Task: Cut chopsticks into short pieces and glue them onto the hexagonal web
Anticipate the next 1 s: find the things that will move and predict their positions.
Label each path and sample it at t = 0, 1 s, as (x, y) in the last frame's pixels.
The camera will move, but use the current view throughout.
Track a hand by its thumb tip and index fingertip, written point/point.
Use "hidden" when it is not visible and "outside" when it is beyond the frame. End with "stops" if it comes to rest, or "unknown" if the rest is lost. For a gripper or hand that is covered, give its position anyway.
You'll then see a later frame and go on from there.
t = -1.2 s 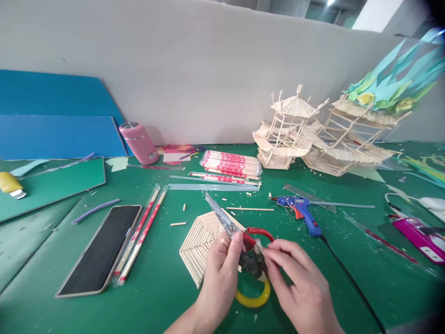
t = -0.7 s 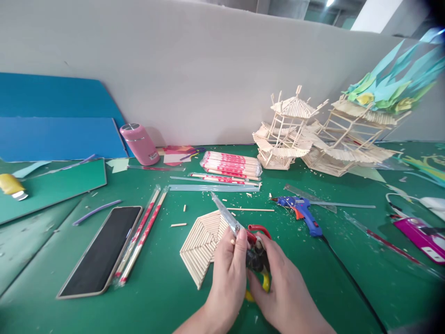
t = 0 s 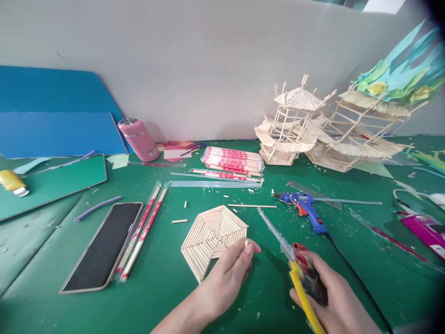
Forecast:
scissors with red and yellow handles: (298, 267) (293, 291)
left hand: (252, 245)/(261, 256) (254, 259)/(259, 273)
right hand: (291, 286)/(289, 255) (306, 328)/(294, 270)

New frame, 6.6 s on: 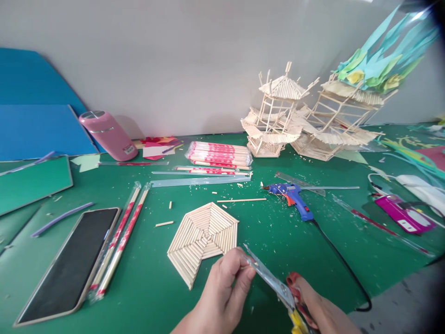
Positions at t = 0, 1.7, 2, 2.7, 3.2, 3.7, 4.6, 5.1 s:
scissors with red and yellow handles: (289, 301) (291, 290) (294, 273) (299, 243) stops
short chopstick piece: (248, 262) (250, 259) (248, 258) (206, 231) (214, 293) (215, 272) (208, 262) (208, 261)
hexagonal chopstick web: (204, 238) (204, 238) (204, 238) (210, 237) (197, 245) (195, 244) (203, 239) (204, 238)
left hand: (250, 269)/(254, 281) (251, 262)/(257, 273) (254, 262)/(254, 277) (207, 235)/(212, 239) (217, 313)/(226, 284) (184, 281)/(187, 266) (204, 262)/(203, 260) (205, 259)/(206, 259)
right hand: (285, 296)/(285, 310) (293, 308)/(294, 269) unknown

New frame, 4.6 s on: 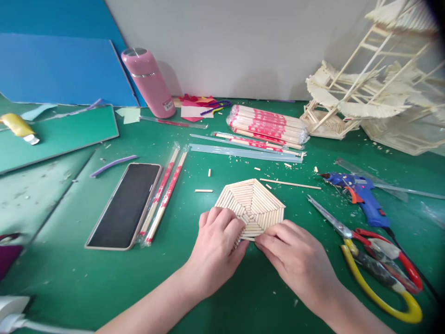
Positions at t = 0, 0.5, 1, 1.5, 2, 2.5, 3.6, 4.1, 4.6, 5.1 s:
blue hot glue gun: (361, 191) (361, 191) (361, 191) (361, 191) (361, 191) (361, 191) (374, 224) (316, 266) (308, 263) (309, 263)
short chopstick piece: (249, 238) (250, 237) (255, 237) (255, 237) (256, 237) (258, 240) (239, 216) (241, 220) stops
left hand: (246, 237)/(244, 234) (246, 235)/(247, 234) (245, 234)/(246, 233) (246, 234)/(246, 234) (246, 234)/(248, 238) (245, 238)/(257, 237) (232, 226)/(238, 222) (234, 226)/(237, 228) stops
right hand: (264, 242)/(256, 245) (263, 241)/(257, 241) (275, 242)/(272, 233) (273, 240)/(270, 233) (271, 238)/(267, 244) (341, 214)/(336, 206) (359, 253)/(353, 241) (314, 296)/(306, 273) (306, 291)/(299, 268) (309, 293)/(299, 270)

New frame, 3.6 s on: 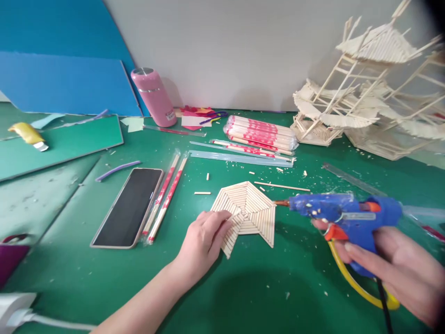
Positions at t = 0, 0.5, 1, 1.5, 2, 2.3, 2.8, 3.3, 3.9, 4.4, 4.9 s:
blue hot glue gun: (351, 219) (305, 260) (298, 257) (299, 258) (298, 255) (298, 256) (303, 256) (309, 257) (317, 258) (309, 259) (320, 258)
right hand: (340, 245)/(336, 235) (303, 287)/(296, 267) (297, 284)/(290, 263) (299, 286)/(291, 266) (300, 284)/(291, 268) (299, 283)/(289, 268) (302, 284)/(292, 267) (307, 283)/(298, 266) (314, 284)/(305, 271) (307, 285)/(299, 264) (315, 282)/(309, 264)

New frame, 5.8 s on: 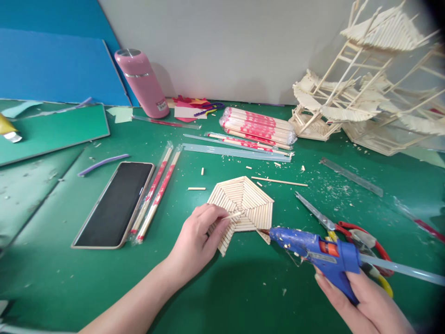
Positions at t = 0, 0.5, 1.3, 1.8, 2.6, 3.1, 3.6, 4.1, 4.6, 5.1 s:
blue hot glue gun: (327, 255) (327, 253) (353, 191) (347, 195) stops
short chopstick piece: (234, 214) (233, 215) (234, 215) (250, 234) (243, 233) (240, 232) (242, 232) (247, 231) stops
left hand: (228, 221)/(230, 223) (228, 221)/(230, 223) (227, 221)/(231, 224) (236, 240)/(246, 236) (227, 226)/(234, 227) (227, 228)/(234, 230) (235, 235)/(238, 235) (237, 234)/(239, 239) stops
right hand: (319, 283)/(314, 257) (321, 281)/(315, 257) (355, 209)/(353, 212) (319, 221)/(313, 209) (257, 237)/(252, 237) (254, 235)/(249, 237) (253, 236)/(248, 230) (265, 235)/(262, 231) (265, 231)/(263, 230) (264, 231)/(263, 231)

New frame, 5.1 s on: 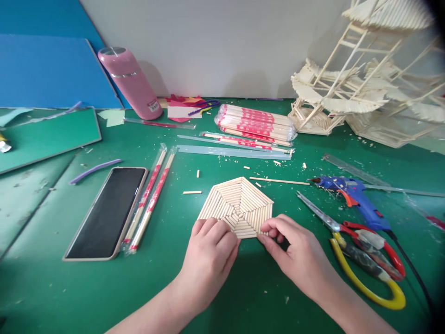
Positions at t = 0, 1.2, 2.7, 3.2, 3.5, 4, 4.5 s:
left hand: (236, 237)/(237, 248) (233, 236)/(235, 238) (258, 245)/(261, 239) (256, 246)/(255, 240) (257, 245)/(256, 241) (252, 241)/(257, 239) (251, 242)/(254, 239)

